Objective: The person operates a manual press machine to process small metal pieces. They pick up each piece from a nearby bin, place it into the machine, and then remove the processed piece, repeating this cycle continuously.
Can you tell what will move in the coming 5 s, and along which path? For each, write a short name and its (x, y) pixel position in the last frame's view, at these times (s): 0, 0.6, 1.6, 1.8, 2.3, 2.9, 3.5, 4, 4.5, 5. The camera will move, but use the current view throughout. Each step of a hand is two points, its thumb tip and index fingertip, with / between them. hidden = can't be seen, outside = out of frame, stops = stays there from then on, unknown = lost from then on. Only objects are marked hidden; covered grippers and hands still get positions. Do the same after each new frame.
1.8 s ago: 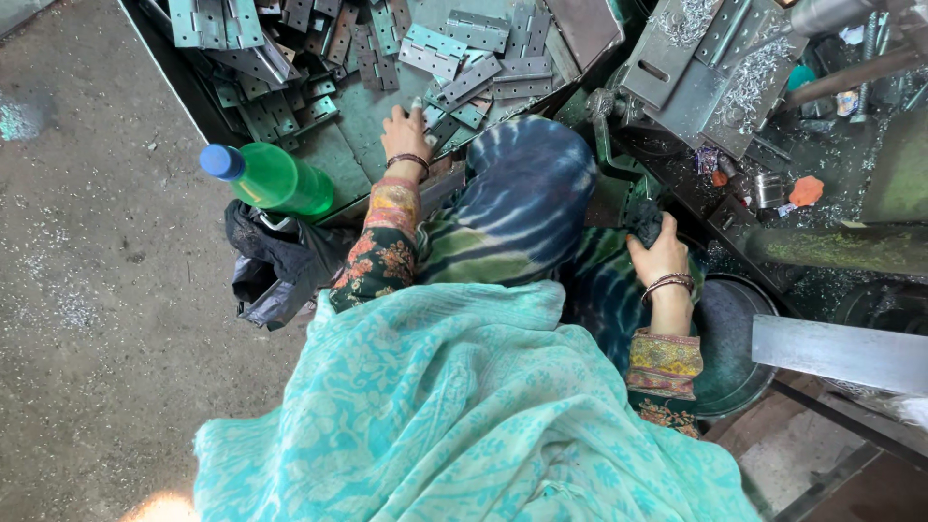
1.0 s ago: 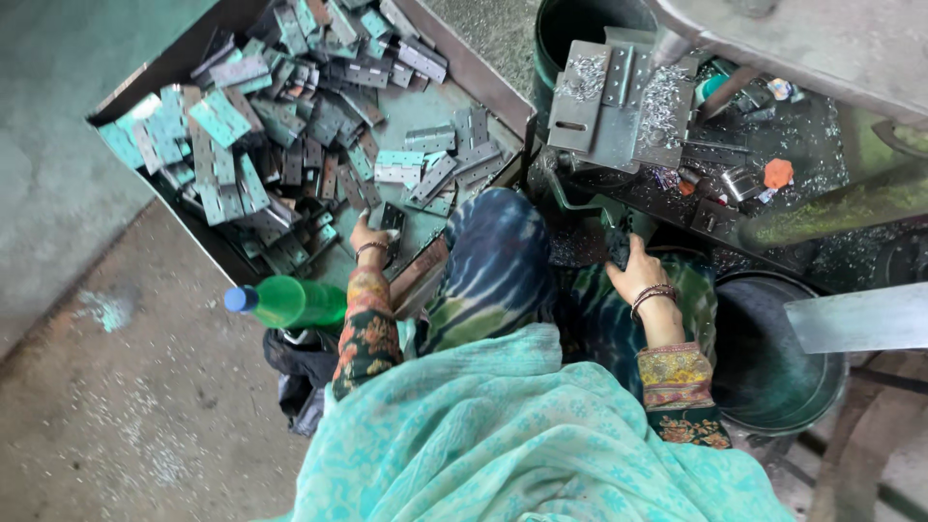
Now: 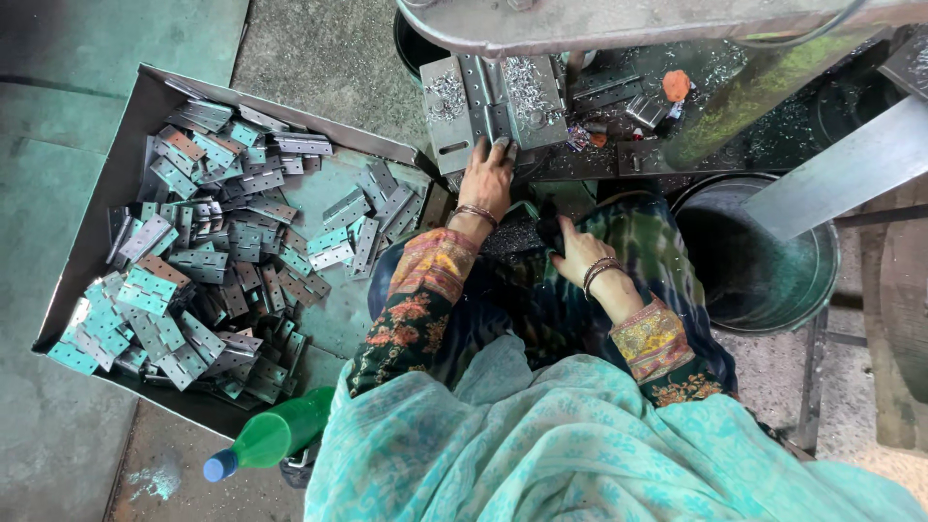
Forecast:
press lever with black grip: (550, 229) (552, 255) (556, 250) (549, 239) (554, 235) (558, 253) (558, 215) (567, 197) (575, 184) (535, 170)
steel hinge: (497, 125) (491, 117) (490, 99) (486, 101) (490, 88) (489, 83) (513, 137) (508, 120) (552, 100) (498, 115)
left hand: (505, 173)/(514, 145) (500, 161)/(514, 137) (495, 136)/(492, 132) (488, 135)/(487, 129) (493, 140)/(488, 124) (497, 126)/(486, 105) (507, 171)/(500, 152) (497, 140)/(493, 126) (504, 126)/(498, 111) (513, 148)/(501, 132)
right hand: (553, 258)/(564, 214) (555, 277)/(569, 232) (561, 272)/(571, 229) (559, 274)/(568, 232) (560, 268)/(571, 223) (560, 271)/(570, 230) (565, 246)/(575, 201) (563, 210)/(581, 180) (581, 118)/(584, 96) (535, 172)/(523, 144)

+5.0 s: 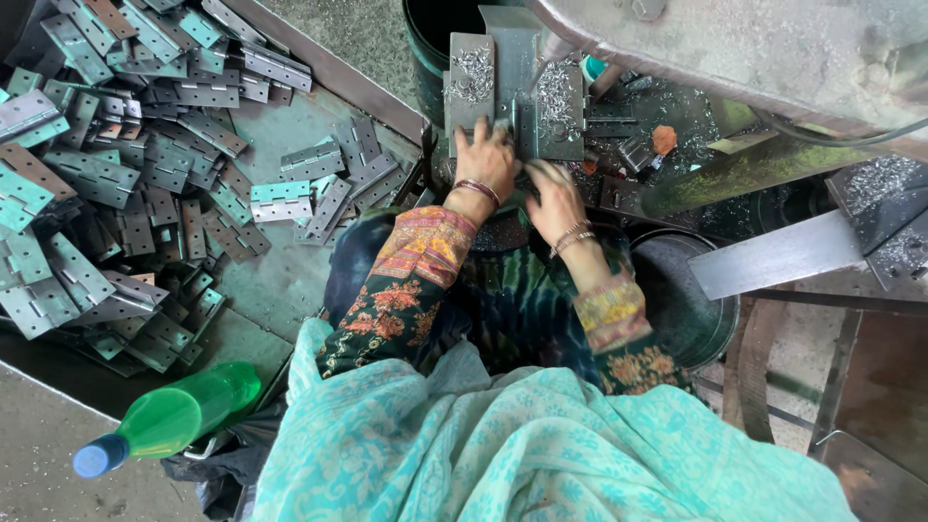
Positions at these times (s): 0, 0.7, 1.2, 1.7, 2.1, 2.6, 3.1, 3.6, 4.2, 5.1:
press lever with black grip: (534, 193) (530, 271) (528, 275) (530, 279) (542, 256) (537, 273) (535, 252) stops
steel hinge: (515, 125) (512, 113) (515, 101) (515, 88) (517, 73) stops
steel hinge: (281, 200) (281, 200) (281, 200) (281, 200) (281, 200) (281, 200) (281, 200) (278, 192) (287, 238) (508, 136)
left hand: (514, 162)/(505, 142) (510, 154)/(505, 144) (513, 137)/(506, 127) (509, 131)/(504, 120) (515, 136)/(507, 125) (518, 131)/(513, 115) (343, 176)/(328, 154) (298, 204)/(295, 178) (295, 242)/(256, 218) (508, 169)/(508, 151)
right hand: (530, 193)/(528, 162) (521, 285)/(540, 248) (521, 289)/(540, 250) (523, 290)/(542, 255) (538, 280)/(554, 240) (530, 286)/(550, 250) (526, 271)/(541, 230) (535, 269)/(550, 229) stops

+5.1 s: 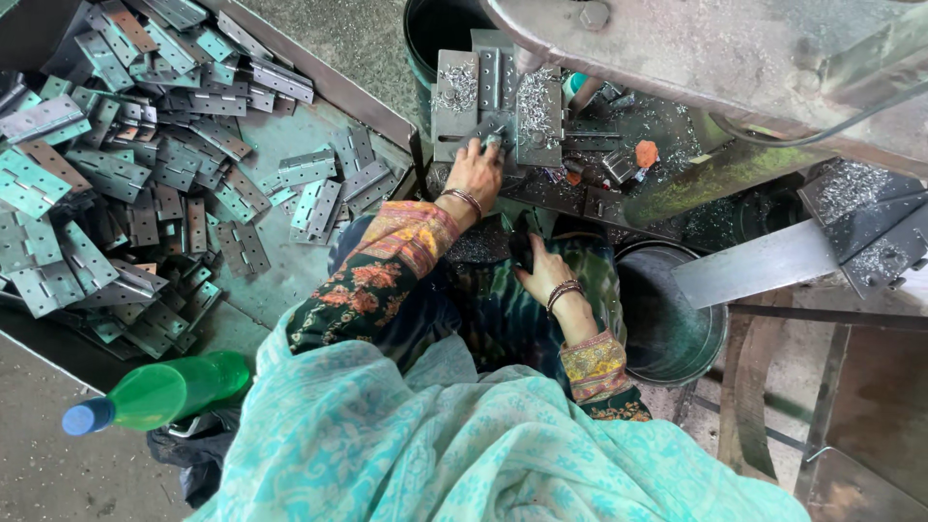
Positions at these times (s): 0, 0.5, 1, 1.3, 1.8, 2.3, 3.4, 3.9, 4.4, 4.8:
press lever with black grip: (521, 248) (517, 244) (507, 271) (513, 256) (507, 266) (510, 271) (515, 253) (509, 268) (521, 244) (524, 245)
steel hinge: (497, 80) (494, 73) (488, 66) (490, 64) (487, 60) (491, 58) hidden hidden hidden hidden
steel hinge: (490, 136) (490, 126) (484, 120) (486, 116) (483, 106) (485, 100) (485, 82) (485, 72) (493, 137) (496, 145)
left hand: (492, 170)/(492, 154) (496, 161)/(499, 142) (494, 152)/(495, 138) (495, 152)/(492, 143) (497, 150)/(494, 134) (491, 137)/(487, 132) (487, 133)/(483, 115) (488, 120)/(483, 105) (487, 181)/(484, 168) (488, 158)/(489, 143)
right hand: (515, 270)/(534, 230) (514, 269)/(531, 227) (501, 284)/(519, 249) (510, 275)/(528, 237) (500, 281)/(518, 249) (506, 282)/(525, 247) (515, 277)/(531, 239) (504, 279)/(524, 245) (518, 269)/(536, 231) (518, 257)/(539, 228)

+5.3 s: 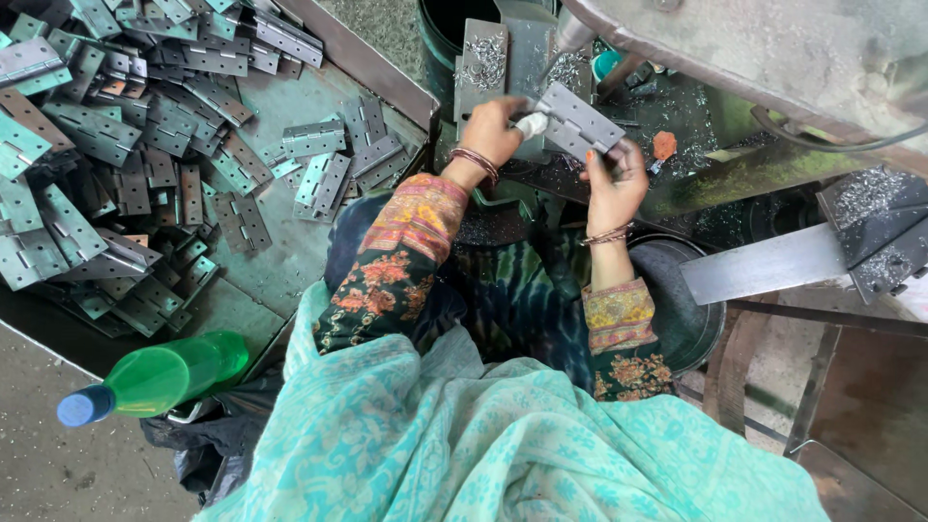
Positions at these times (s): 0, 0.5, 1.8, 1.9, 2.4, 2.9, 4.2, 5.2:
press lever with black grip: (545, 212) (532, 176) (522, 270) (521, 264) (519, 263) (527, 256) (534, 240) (529, 240)
steel hinge: (579, 122) (515, 123) (518, 114) (514, 106) (513, 85) (515, 77) (515, 64) (515, 64)
steel hinge: (322, 184) (322, 184) (322, 184) (322, 184) (322, 184) (322, 184) (322, 184) (321, 162)
left hand: (530, 129)/(524, 110) (512, 164)/(506, 140) (514, 152)/(507, 148) (515, 151)/(509, 147) (513, 129)/(508, 123) (509, 116)/(505, 112) (447, 99)/(434, 82) (319, 163)/(288, 134)
right hand: (585, 153)/(597, 138) (532, 181)/(532, 152) (511, 277)/(531, 247) (512, 276)/(533, 244) (509, 273)/(532, 239) (521, 274)/(540, 238) (528, 263)/(545, 224) (522, 261)/(542, 221)

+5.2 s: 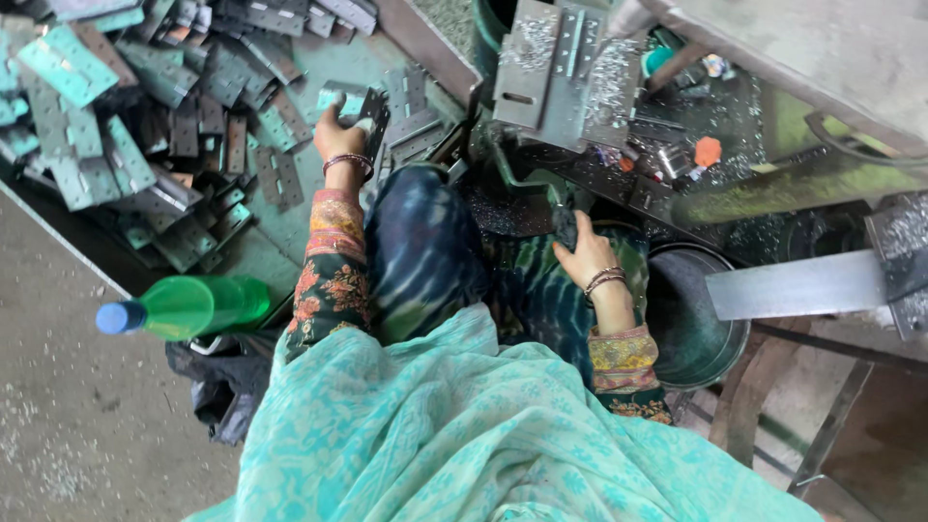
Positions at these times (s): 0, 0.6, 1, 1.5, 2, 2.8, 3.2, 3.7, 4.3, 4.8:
press lever with black grip: (566, 226) (568, 227) (564, 229) (552, 258) (559, 246) (551, 256) (568, 235) (558, 250) (551, 257) (568, 229)
steel hinge: (371, 123) (565, 108) (565, 99) (572, 87) (570, 78) (572, 64) (572, 58) (577, 56) (576, 66) (567, 111)
left hand: (368, 124)/(343, 93) (561, 154)/(560, 132) (564, 132)/(552, 130) (576, 125)/(569, 120) (560, 118)/(556, 111) (568, 112)/(562, 102) (564, 103)/(559, 93) (566, 111)/(560, 96) (571, 103)/(570, 73) (552, 145)/(548, 132)
right hand: (556, 246)/(581, 209) (558, 248)/(585, 210) (556, 251)/(581, 211) (541, 265)/(567, 235) (551, 264)/(575, 228) (540, 261)/(566, 232) (557, 260)/(579, 226) (548, 260)/(575, 228) (540, 266)/(567, 239) (557, 247)/(583, 214)

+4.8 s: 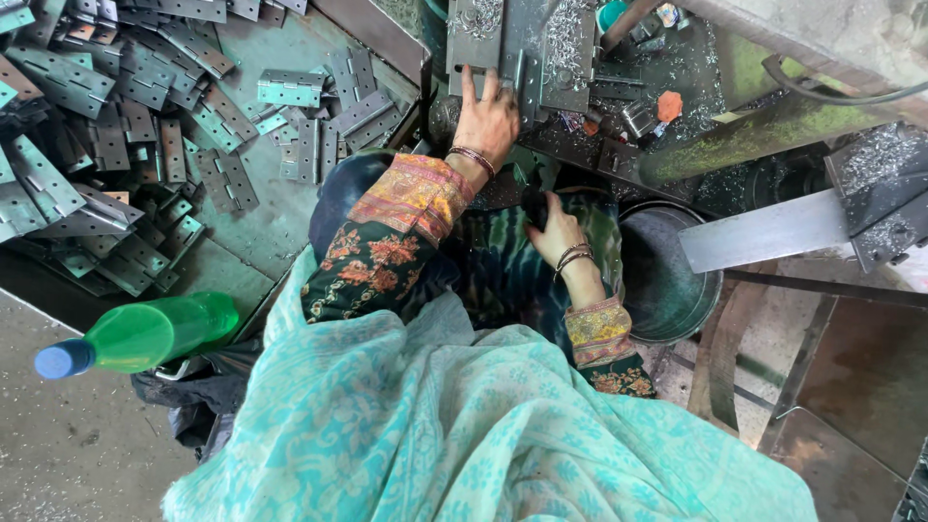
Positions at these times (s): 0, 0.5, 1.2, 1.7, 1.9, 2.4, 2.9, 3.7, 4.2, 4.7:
press lever with black grip: (535, 207) (536, 204) (533, 155) (537, 190) (525, 228) (527, 209) (529, 218) (529, 213) (524, 229) (524, 228)
steel hinge: (521, 84) (521, 100) (527, 98) (519, 66) (519, 58) (512, 39) (521, 29) (521, 31) (521, 24) (526, 15)
left hand: (509, 121)/(504, 108) (511, 107)/(514, 95) (501, 102)/(502, 76) (510, 107)/(505, 93) (510, 97)/(506, 84) (505, 82)/(503, 69) (512, 69)/(506, 59) (511, 94)/(503, 81) (513, 93)/(506, 77) (524, 72)/(510, 57)
right hand: (526, 227)/(549, 190) (527, 211)/(550, 176) (533, 150)/(539, 113) (530, 210)/(546, 169) (516, 242)/(539, 203) (522, 235)/(542, 196) (520, 233)/(544, 194) (525, 238)/(547, 200) (517, 238)/(541, 203) (513, 239)/(536, 207)

